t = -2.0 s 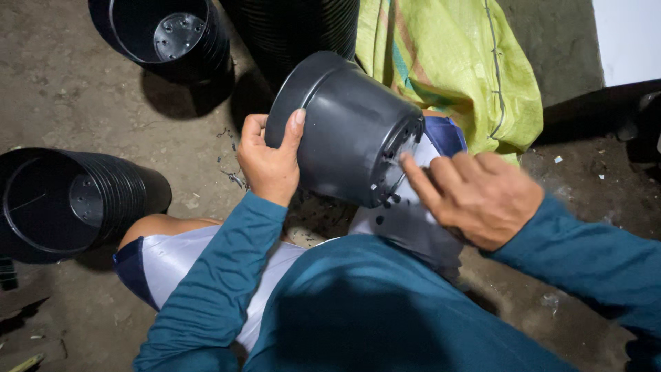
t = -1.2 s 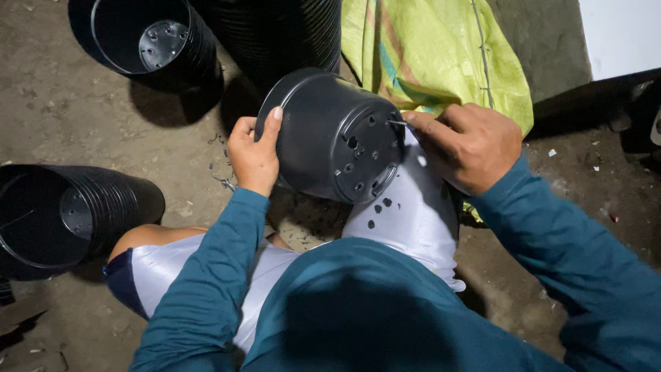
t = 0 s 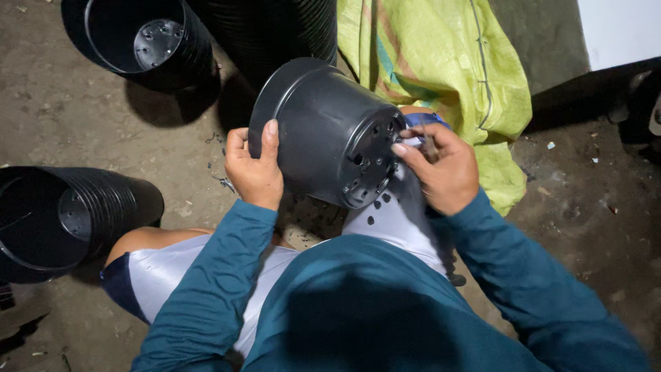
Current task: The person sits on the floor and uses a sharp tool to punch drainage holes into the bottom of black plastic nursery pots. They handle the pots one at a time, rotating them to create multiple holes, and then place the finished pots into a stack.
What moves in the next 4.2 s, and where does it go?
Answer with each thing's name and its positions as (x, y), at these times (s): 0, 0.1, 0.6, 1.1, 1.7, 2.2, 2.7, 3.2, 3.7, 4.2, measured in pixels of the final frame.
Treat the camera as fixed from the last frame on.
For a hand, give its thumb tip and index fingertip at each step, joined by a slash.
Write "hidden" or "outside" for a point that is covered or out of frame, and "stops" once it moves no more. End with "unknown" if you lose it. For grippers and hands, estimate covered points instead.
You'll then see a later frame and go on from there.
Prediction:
small metal knife: (423, 143) (418, 133) (409, 146) (399, 159) (397, 157) (403, 178) (405, 173) (397, 167) (378, 191) (380, 188)
left hand: (274, 126)/(263, 135) (275, 125)/(264, 134) (268, 115)/(269, 136) (266, 115)/(269, 134) (271, 117)/(267, 135) (265, 129)/(265, 139) (267, 132)/(266, 140) (268, 123)/(267, 141) stops
right hand: (399, 150)/(403, 139) (393, 146)/(399, 134) (436, 118)/(432, 134) (422, 173)/(405, 155) (430, 177)/(406, 152) (411, 180)/(399, 181) (413, 182)/(407, 175) (437, 190)/(405, 159) (416, 205)/(382, 186) (404, 207)/(388, 187)

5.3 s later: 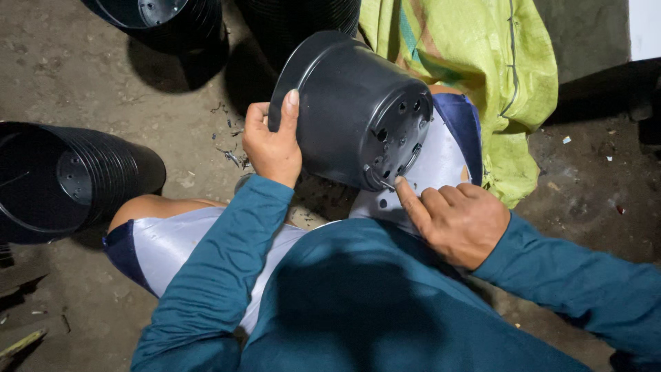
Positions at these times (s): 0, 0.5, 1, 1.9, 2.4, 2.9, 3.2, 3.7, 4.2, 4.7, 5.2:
black plastic nursery pot: (352, 111) (353, 110) (350, 112) (281, 134) (284, 36) outside outside outside outside hidden hidden
black plastic nursery pot: (138, 9) (138, 9) (138, 9) (138, 9) (138, 9) (138, 9) (138, 9) outside outside (311, 134) (350, 154)
small metal knife: (391, 187) (403, 175) (400, 206) (445, 162) (437, 165) (442, 158) (438, 159) (437, 159) (436, 154) (401, 140) (401, 135)
left hand: (292, 98)/(283, 112) (295, 99)/(283, 114) (292, 100)/(280, 111) (209, 122)/(205, 127) unknown
right hand: (428, 216)/(401, 178) (434, 199)/(415, 169) (405, 202)/(386, 213) (433, 171)/(432, 166) (427, 168)/(431, 161) (432, 163)/(434, 159) (430, 163)/(434, 158) (428, 161)/(433, 156) (431, 161)/(432, 153) (417, 154)/(412, 135) (431, 151)/(411, 128)

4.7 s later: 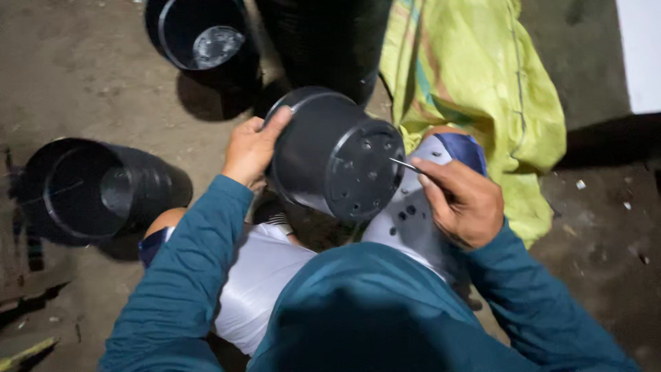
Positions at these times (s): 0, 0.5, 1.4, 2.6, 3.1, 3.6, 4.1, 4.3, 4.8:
black plastic nursery pot: (334, 155) (366, 173) (369, 161) (383, 155) (388, 152) (390, 151) (397, 150) (402, 151) (408, 152)
small metal knife: (409, 166) (409, 161) (409, 199) (467, 155) (437, 156) (435, 162) (438, 180) (435, 201) (440, 189)
left hand: (282, 113)/(282, 132) (321, 124)/(312, 140) (327, 128)/(307, 138) (298, 121)/(299, 146) (308, 124)/(304, 147) (311, 125)/(307, 144) (312, 131)/(303, 145) (315, 137)/(306, 146) (319, 134)/(308, 145)
right hand: (424, 179)/(419, 162) (437, 176)/(418, 155) (416, 197)/(402, 212) (453, 164)/(452, 161) (463, 180)/(451, 154) (464, 182)/(444, 158) (450, 189)/(443, 184) (444, 193)/(426, 199) (448, 205)/(445, 189)

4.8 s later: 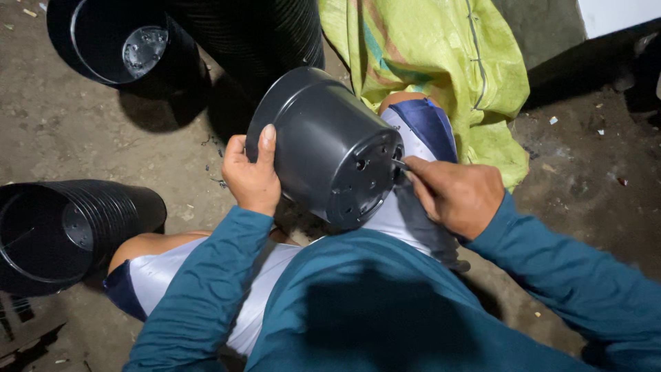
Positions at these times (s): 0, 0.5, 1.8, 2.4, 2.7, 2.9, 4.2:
black plastic nursery pot: (325, 148) (322, 145) (327, 145) (324, 143) (322, 137) stops
small metal knife: (403, 165) (394, 155) (370, 176) (357, 181) (373, 184) (374, 193) (367, 190)
left hand: (270, 130)/(263, 143) (272, 113)/(266, 136) (271, 102)/(262, 141) (271, 100)/(267, 132) (269, 97)/(265, 126) stops
right hand: (413, 181)/(409, 164) (435, 174)/(405, 148) (406, 193)/(384, 173) (403, 189)/(364, 170) (392, 199)/(384, 179) (387, 197)/(387, 200) (410, 208)/(376, 180)

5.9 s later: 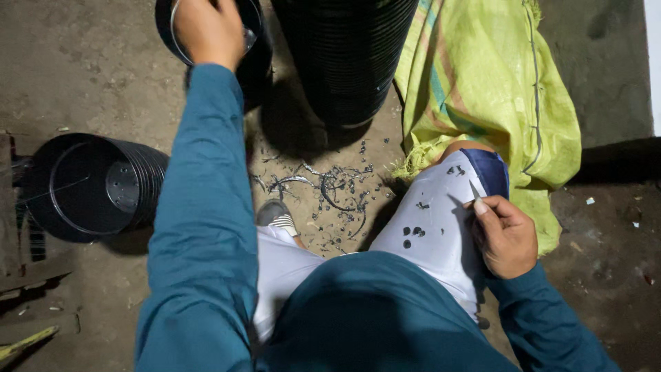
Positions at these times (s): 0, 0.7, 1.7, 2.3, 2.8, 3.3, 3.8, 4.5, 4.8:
black plastic nursery pot: (207, 25) (203, 24) (367, 171) (346, 163) (349, 90) (351, 29) outside hidden hidden
black plastic nursery pot: hidden hidden (228, 28) (228, 28) (228, 28) (228, 28) (228, 28) (193, 16) (249, 107)
small metal knife: (477, 196) (471, 195) (458, 192) (460, 193) (461, 189) (471, 187) (476, 187) (473, 181) (466, 183)
left hand: (246, 18)/outside outside (326, 124)/(325, 138) (305, 112)/(306, 124) outside outside (249, 72)/(245, 74) outside (196, 70)/(173, 95)
right hand: (479, 206)/(468, 210) (472, 205)/(463, 207) (465, 202)/(454, 199) (464, 202)/(457, 200) (466, 200)/(458, 199) (475, 197)/(466, 196) (479, 198)/(473, 197) (476, 193)/(468, 193) (470, 194)/(464, 193)

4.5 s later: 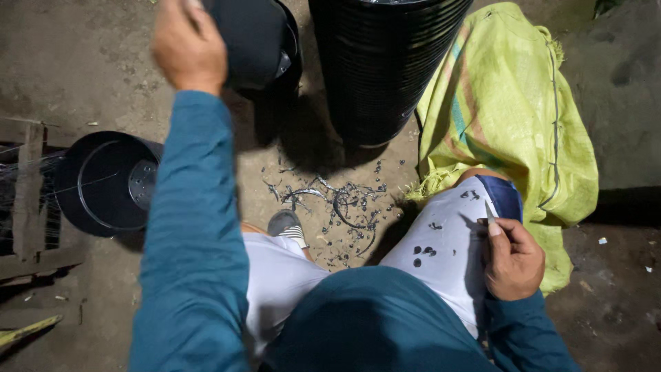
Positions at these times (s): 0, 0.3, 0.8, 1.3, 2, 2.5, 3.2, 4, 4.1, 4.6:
black plastic nursery pot: (240, 36) (282, 126) (395, 201) (402, 201) (409, 197) (411, 198) (411, 200) (402, 203) (402, 202) (396, 200)
small metal knife: (491, 216) (484, 217) (477, 213) (464, 195) (466, 227) (477, 221) (480, 211) (511, 217) (494, 217) (431, 227)
left hand: (191, 5)/outside (232, 84)/(207, 105) (356, 145)/(348, 160) (368, 145)/(358, 155) (374, 147)/(360, 154) (378, 147)/(362, 155) (383, 144)/(365, 155) (370, 144)/(359, 158) stops
right hand: (493, 228)/(485, 226) (487, 228)/(481, 227) (494, 232)/(492, 212) (507, 208)/(480, 188) (473, 232)/(454, 245) (487, 240)/(487, 228) (509, 238)/(494, 203) (523, 224)/(507, 216) (494, 229)/(494, 222) (477, 248)/(444, 222)

